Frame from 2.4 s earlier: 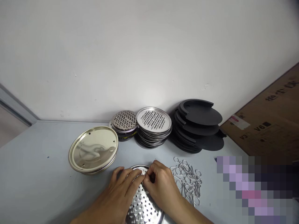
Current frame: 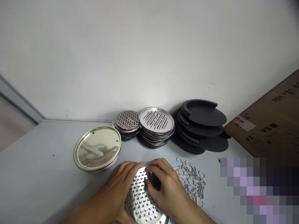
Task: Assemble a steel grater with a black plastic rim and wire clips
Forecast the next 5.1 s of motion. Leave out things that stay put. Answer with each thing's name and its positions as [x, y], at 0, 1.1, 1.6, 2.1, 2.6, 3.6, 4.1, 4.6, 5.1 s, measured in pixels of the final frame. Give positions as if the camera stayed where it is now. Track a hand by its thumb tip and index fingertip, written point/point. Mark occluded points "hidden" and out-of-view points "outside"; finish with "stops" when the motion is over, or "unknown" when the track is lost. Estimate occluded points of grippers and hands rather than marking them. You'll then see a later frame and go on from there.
flat perforated steel disc: [146, 196] [175, 176] [176, 175] [175, 177] [148, 198] [143, 200] stops
left hand: outside/[142, 165] [150, 174]/[151, 170] [148, 172]/[150, 172] [149, 171]/[151, 172] [132, 163]/[142, 158] [129, 166]/[140, 160] [129, 165]/[139, 159] [145, 201]/[152, 185] [144, 199]/[151, 188]
right hand: [152, 178]/[144, 173] [176, 159]/[170, 153] [176, 158]/[172, 152] [176, 159]/[170, 153] [154, 178]/[147, 170] [150, 185]/[141, 176] [161, 180]/[149, 174] [163, 184]/[147, 183] [159, 180]/[145, 177]

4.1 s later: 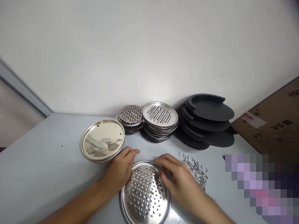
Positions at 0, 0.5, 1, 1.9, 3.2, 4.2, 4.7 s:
flat perforated steel disc: [145, 191] [146, 190] [145, 190] [145, 190] [146, 186] [146, 179] [147, 179]
round steel base tray: [146, 194] [146, 193] [146, 193] [146, 194] [147, 190] [147, 181] [147, 181]
left hand: [132, 157]/[141, 152] [147, 190]/[154, 176] [146, 188]/[153, 179] [146, 189]/[152, 180] [146, 185]/[152, 176] [145, 172]/[151, 163] [145, 173]/[150, 163]
right hand: [163, 172]/[151, 165] [164, 176]/[149, 174] [161, 172]/[147, 168] [161, 173]/[150, 175] [164, 163]/[152, 159] [168, 128]/[162, 125] [170, 127]/[163, 123]

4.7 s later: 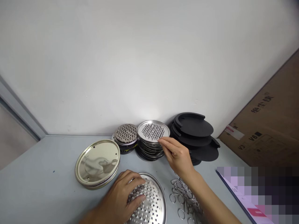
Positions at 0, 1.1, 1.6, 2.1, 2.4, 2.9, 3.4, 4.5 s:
rimmed slotted steel lid: [153, 131] [149, 134] [148, 167] [147, 196] [144, 202] [143, 207] stops
left hand: [142, 196]/[147, 185] [140, 189]/[146, 182] [133, 188]/[132, 174] [132, 198]/[130, 166] [131, 194]/[130, 170] [131, 196]/[131, 173] [133, 198]/[133, 179] [131, 199]/[132, 175]
right hand: [162, 145]/[156, 142] [169, 154]/[160, 149] [177, 158]/[171, 159] [167, 174]/[161, 168] [158, 183]/[154, 174] [157, 184]/[152, 177] [156, 187]/[153, 177] [155, 189]/[151, 177]

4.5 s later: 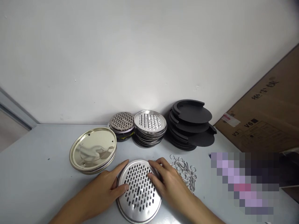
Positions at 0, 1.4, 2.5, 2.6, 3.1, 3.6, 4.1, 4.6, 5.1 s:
black plastic rimmed holder: [192, 111] [192, 111] [192, 111] [192, 111] [193, 108] [134, 178] [131, 178] [128, 179] [123, 175]
right hand: [151, 173]/[147, 162] [177, 139]/[172, 141] [199, 123]/[196, 118] [199, 123]/[195, 119] [209, 121]/[207, 115] [164, 173]/[156, 171] [157, 179]/[147, 176] [157, 164]/[155, 157] [150, 176]/[152, 170]

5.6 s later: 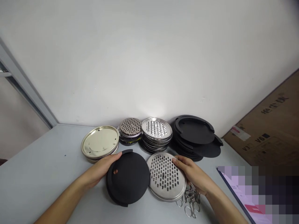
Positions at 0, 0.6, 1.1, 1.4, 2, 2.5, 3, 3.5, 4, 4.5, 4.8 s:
rimmed slotted steel lid: [166, 176] [160, 176] [154, 175] [154, 174] [150, 178] [152, 179] [150, 180] stops
black plastic rimmed holder: [128, 178] [136, 179] [142, 180] [143, 180] [144, 182] [145, 184] stops
left hand: [123, 152]/[129, 159] [130, 157]/[132, 167] [132, 157]/[137, 161] [134, 160]/[139, 157] [140, 176]/[139, 158] [141, 174]/[140, 157] stops
right hand: [171, 157]/[170, 164] [168, 157]/[163, 160] [163, 158]/[158, 159] [159, 163]/[158, 158] [163, 171]/[154, 167] [162, 176]/[153, 171] [162, 175]/[154, 176] [161, 174]/[155, 177] [161, 173]/[153, 175] stops

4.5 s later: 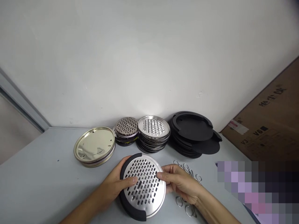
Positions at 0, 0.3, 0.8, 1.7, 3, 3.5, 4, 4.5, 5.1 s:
rimmed slotted steel lid: [144, 185] [144, 185] [147, 174] hidden hidden hidden hidden hidden hidden
black plastic rimmed holder: [141, 187] [141, 187] [144, 175] [138, 184] [133, 195] stops
left hand: [136, 176]/[135, 156] [136, 177]/[135, 156] [124, 157]/[136, 154] [131, 165]/[135, 159] [129, 166]/[120, 178] [126, 169]/[125, 170] [128, 168]/[123, 171] [127, 166]/[123, 169] [125, 164]/[122, 169]
right hand: [158, 174]/[151, 175] [157, 176]/[150, 176] [162, 174]/[156, 169] [170, 166]/[163, 154] [181, 164]/[177, 164] [180, 168]/[174, 167] [179, 165]/[175, 165] [181, 162]/[178, 163] [179, 165]/[176, 167]

